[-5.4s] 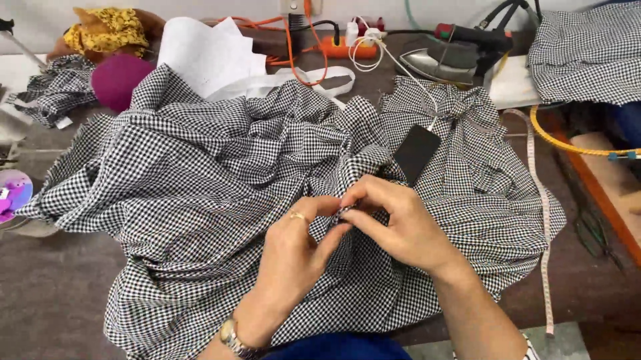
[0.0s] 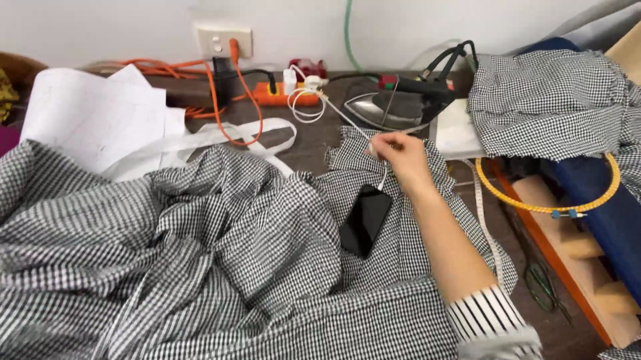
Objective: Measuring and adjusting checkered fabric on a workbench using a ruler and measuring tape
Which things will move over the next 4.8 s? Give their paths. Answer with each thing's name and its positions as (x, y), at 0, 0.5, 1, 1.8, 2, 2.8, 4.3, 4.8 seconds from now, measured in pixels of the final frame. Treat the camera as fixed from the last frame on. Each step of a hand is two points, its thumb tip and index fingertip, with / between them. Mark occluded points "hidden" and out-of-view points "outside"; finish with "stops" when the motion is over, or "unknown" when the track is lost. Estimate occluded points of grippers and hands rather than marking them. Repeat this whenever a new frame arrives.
black-and-white checkered garment: hidden (176, 323) (170, 353) outside outside outside (178, 301) (196, 320)
yellow and white measuring tape: (482, 220) (349, 304) (352, 282) outside outside outside outside (318, 344)
right hand: (366, 141)/(368, 139) (377, 288)/(376, 299) (343, 214)/(335, 205) outside outside outside outside (492, 322)/(491, 317)

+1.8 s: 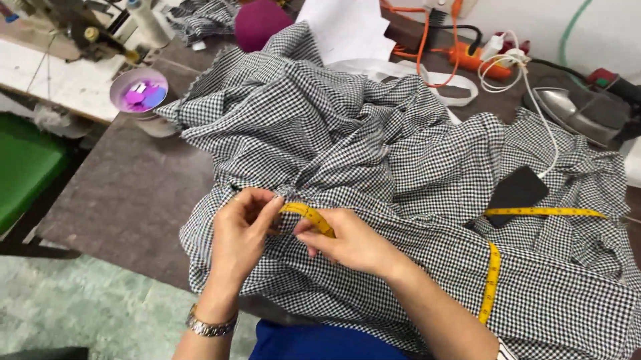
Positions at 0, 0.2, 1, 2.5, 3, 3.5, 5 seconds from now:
black-and-white checkered garment: (346, 190) (342, 188) (341, 186) (325, 183) (370, 180) hidden (340, 180)
yellow and white measuring tape: (312, 217) (310, 204) (308, 196) (400, 257) (443, 251) (398, 235) (481, 279)
left hand: (282, 200)/(277, 199) (280, 200)/(275, 201) (276, 202)/(278, 196) (221, 191)/(216, 192) unknown
right hand: (301, 239)/(293, 238) (297, 212)/(293, 219) (316, 212)/(292, 221) (524, 296)/(521, 303) outside outside (279, 205)/(277, 210)

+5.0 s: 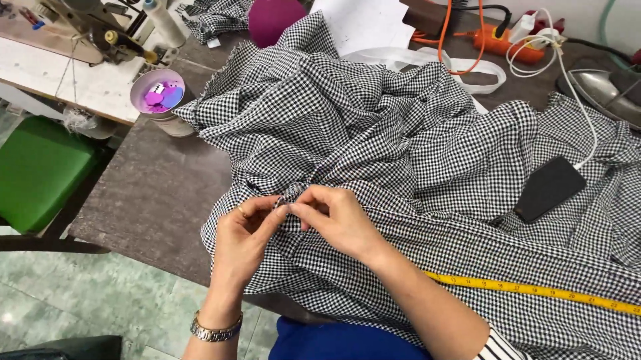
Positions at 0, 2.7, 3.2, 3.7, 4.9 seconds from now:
black-and-white checkered garment: (356, 180) (399, 182) (381, 184) (369, 182) (358, 198)
yellow and white measuring tape: (511, 287) (497, 256) (507, 217) hidden (572, 234)
right hand: (293, 207)/(291, 213) outside outside unknown

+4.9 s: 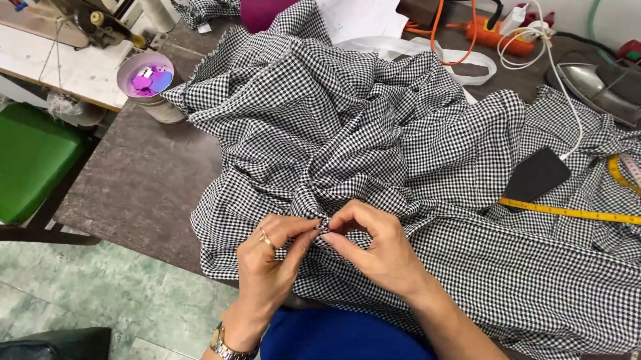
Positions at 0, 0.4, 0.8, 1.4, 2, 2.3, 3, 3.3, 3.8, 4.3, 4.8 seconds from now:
black-and-white checkered garment: (356, 180) (355, 182) (354, 181) (357, 179) (354, 178) (350, 176) (344, 162) (347, 168) (344, 174) (344, 165) (347, 176)
left hand: (316, 231)/(317, 224) (321, 235)/(319, 229) (329, 238)/(320, 223) (310, 231)/(307, 217) (316, 255)/(312, 242) (322, 244)/(322, 232) (283, 245)/(287, 237) (288, 242)/(293, 236) (293, 244)/(298, 239) (282, 247)/(288, 241) (287, 239)/(291, 233)
right hand: (325, 237)/(329, 231) (332, 238)/(337, 235) (342, 234)/(349, 234) (358, 224)/(367, 227) (353, 231)/(362, 240) (336, 241)/(343, 249) (323, 210)/(314, 209) (329, 224)/(318, 220) (317, 233)/(322, 235) (338, 204)/(346, 201) (324, 244)/(328, 240)

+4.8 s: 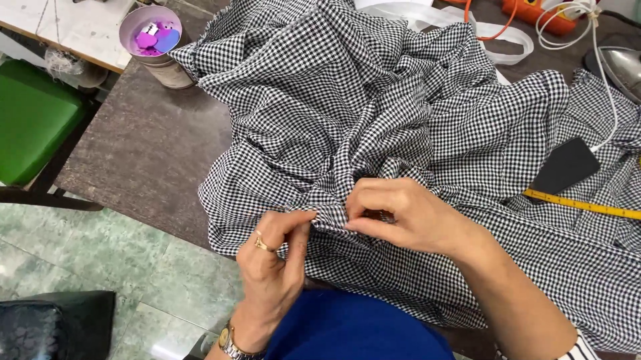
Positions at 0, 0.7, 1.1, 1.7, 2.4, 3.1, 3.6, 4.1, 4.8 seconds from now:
black-and-white checkered garment: (376, 155) (377, 143) (379, 142) (377, 143) (377, 143) (373, 150) (374, 149) (374, 155) (374, 156)
left hand: (305, 220)/(311, 215) (317, 225)/(322, 221) (313, 221)/(320, 215) (313, 221)/(321, 216) (320, 223)/(326, 217) (330, 225)/(327, 217) (334, 231)/(334, 219) stops
right hand: (346, 228)/(349, 223) (373, 185)/(376, 186) (367, 203)/(358, 194) (359, 218)/(339, 204) (352, 207)/(352, 204) (342, 222)/(338, 211) (348, 220)/(342, 220) (346, 225)/(341, 218) (350, 221)/(353, 220)

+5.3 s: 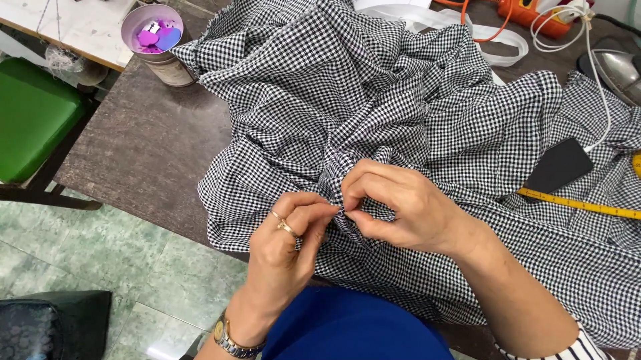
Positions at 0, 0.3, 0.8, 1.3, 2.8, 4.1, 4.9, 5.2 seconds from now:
black-and-white checkered garment: (373, 148) (373, 148) (374, 148) (377, 148) (375, 148) (378, 147) (381, 148) (387, 145)
left hand: (328, 214)/(334, 207) (331, 216)/(333, 206) (328, 215)/(330, 206) (324, 215)/(324, 213) (318, 219)/(316, 216) (319, 224)/(322, 221) (325, 227)/(320, 219) (324, 224)/(332, 211)
right hand: (347, 212)/(351, 211) (344, 214)/(348, 208) (342, 210)/(337, 203) (337, 212)/(341, 207) (329, 223)/(330, 216) (335, 222)/(336, 222) (334, 224)/(337, 223) (337, 222)/(342, 223)

